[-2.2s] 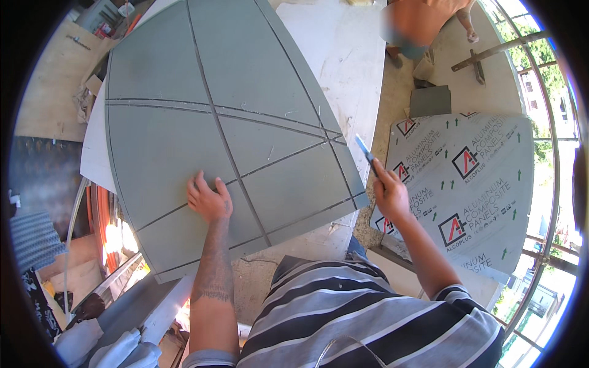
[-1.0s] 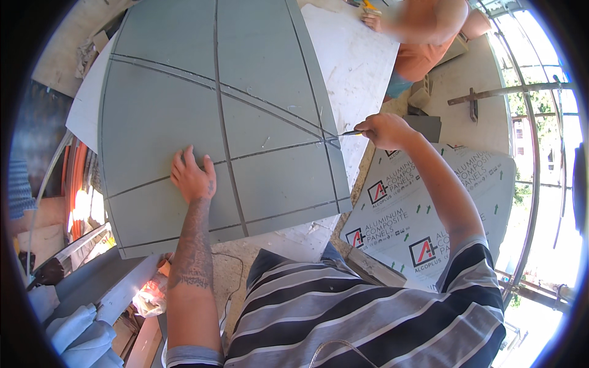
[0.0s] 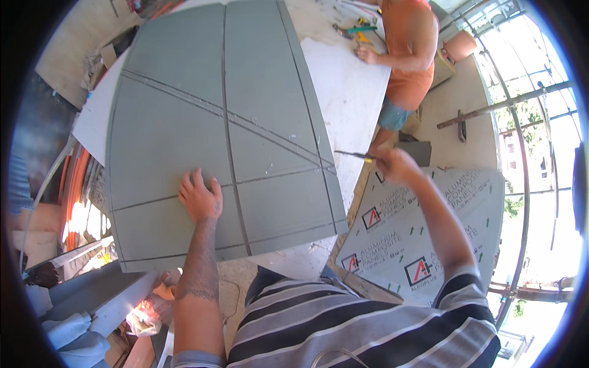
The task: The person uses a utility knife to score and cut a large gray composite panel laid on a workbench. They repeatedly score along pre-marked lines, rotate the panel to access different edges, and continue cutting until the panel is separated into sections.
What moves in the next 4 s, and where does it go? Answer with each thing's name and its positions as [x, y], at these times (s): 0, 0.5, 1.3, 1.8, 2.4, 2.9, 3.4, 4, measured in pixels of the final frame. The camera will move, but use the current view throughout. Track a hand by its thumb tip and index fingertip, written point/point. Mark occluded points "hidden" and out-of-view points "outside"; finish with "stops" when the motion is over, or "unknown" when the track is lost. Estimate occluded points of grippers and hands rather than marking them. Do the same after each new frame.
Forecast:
yellow and black utility knife: [365, 157] [348, 223] [339, 222] [301, 234] [252, 159] [255, 135] [235, 136] [240, 132]
left hand: [212, 180]/[197, 169] [216, 179]/[200, 168] [260, 174]/[252, 155] [211, 172]/[214, 155] [158, 144]/[148, 132] [157, 145]/[147, 133] stops
right hand: [377, 163]/[370, 157] [350, 237]/[349, 227] [339, 235]/[338, 225] [294, 247]/[295, 239] [255, 172]/[260, 158] [254, 139]/[257, 127] [240, 153]/[243, 136] [245, 150]/[247, 133]

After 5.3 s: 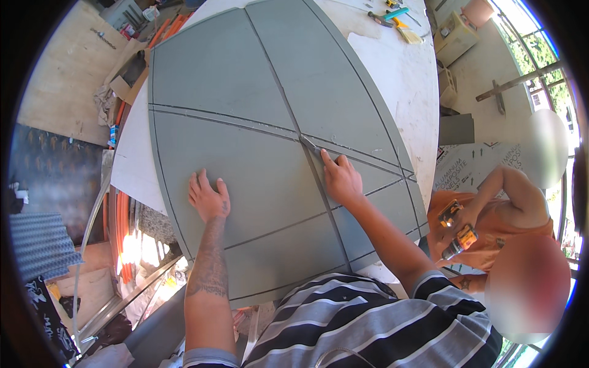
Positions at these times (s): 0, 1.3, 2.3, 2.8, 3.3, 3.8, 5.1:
yellow and black utility knife: [317, 151] [351, 197] [285, 246] [284, 245] [250, 286] [232, 241] [283, 149]
left hand: [219, 181]/[202, 170] [228, 175]/[211, 166] [211, 197]/[212, 184] [187, 170]/[187, 158] [172, 172]/[173, 157] [168, 170]/[170, 154] [191, 57]/[195, 45]
right hand: [327, 170]/[323, 151] [345, 204]/[350, 193] [279, 252]/[285, 242] [279, 251]/[286, 244] [240, 286]/[257, 282] [222, 247]/[237, 243] [275, 149]/[289, 152]

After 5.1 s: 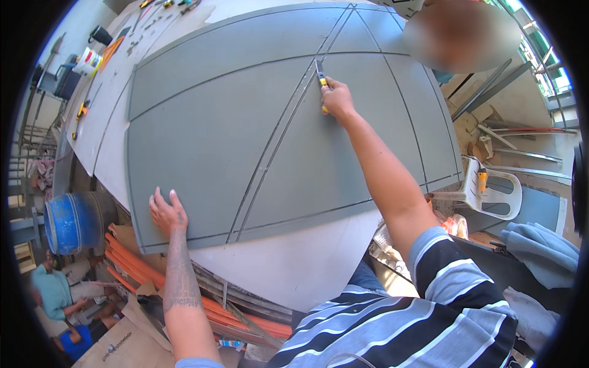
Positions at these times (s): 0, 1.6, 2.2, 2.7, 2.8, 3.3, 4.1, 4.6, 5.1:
yellow and black utility knife: [322, 81] [324, 75] [318, 88] [304, 115] [302, 123] [302, 158] [320, 81] [314, 101] [298, 132]
right hand: [323, 86]/[324, 79] [325, 81]/[328, 74] [318, 96]/[321, 85] [307, 127]/[310, 113] [304, 135]/[307, 120] [308, 167]/[310, 150] [322, 86]/[325, 77] [315, 110]/[318, 97] [300, 144]/[305, 128]

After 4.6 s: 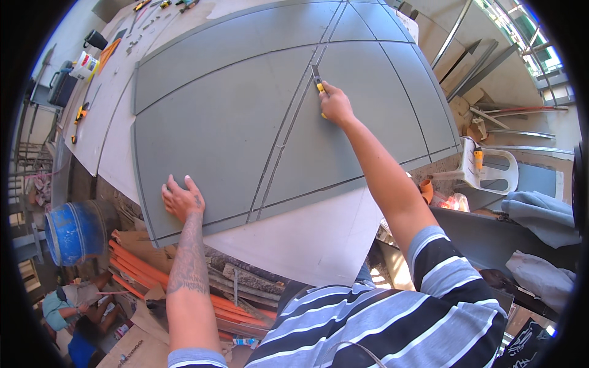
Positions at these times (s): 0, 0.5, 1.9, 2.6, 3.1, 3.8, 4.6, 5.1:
yellow and black utility knife: [319, 85] [308, 113] [322, 79] [304, 117] [296, 145] [305, 144] [287, 178] [298, 160]
right hand: [322, 93]/[323, 81] [311, 124]/[313, 109] [325, 86]/[326, 78] [311, 129]/[311, 115] [306, 161]/[303, 144] [313, 160]/[312, 144] [296, 195]/[294, 176] [306, 176]/[306, 158]

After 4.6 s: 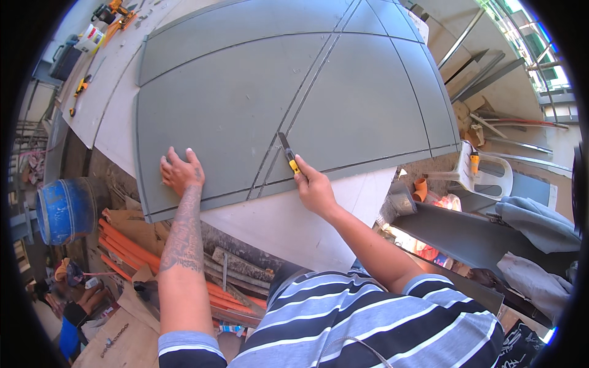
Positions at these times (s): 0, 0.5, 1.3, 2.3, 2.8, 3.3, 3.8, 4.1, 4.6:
yellow and black utility knife: [291, 158] [303, 141] [281, 185] [276, 197] [275, 200] [275, 201] [281, 194] [284, 196] [287, 195]
right hand: [298, 176]/[298, 157] [310, 157]/[311, 140] [293, 206]/[290, 184] [289, 219]/[286, 198] [289, 221]/[284, 201] [290, 220]/[285, 201] [298, 210]/[290, 192] [299, 209]/[292, 192] [305, 207]/[292, 191]

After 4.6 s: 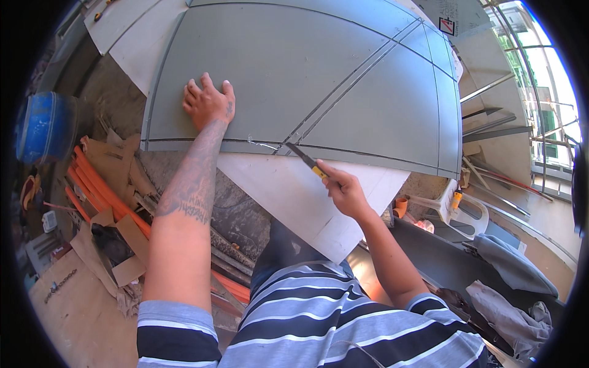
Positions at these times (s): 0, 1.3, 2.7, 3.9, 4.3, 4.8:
yellow and black utility knife: [311, 164] [342, 114] [377, 44] [361, 54] [348, 63] [376, 35]
left hand: [223, 84]/[202, 74] [328, 128]/[328, 125] [371, 44]/[369, 39] [354, 53]/[354, 49] [339, 61]/[340, 56] [371, 34]/[371, 30]
right hand: [325, 181]/[318, 160] [312, 148]/[344, 125] [362, 176]/[388, 175] stops

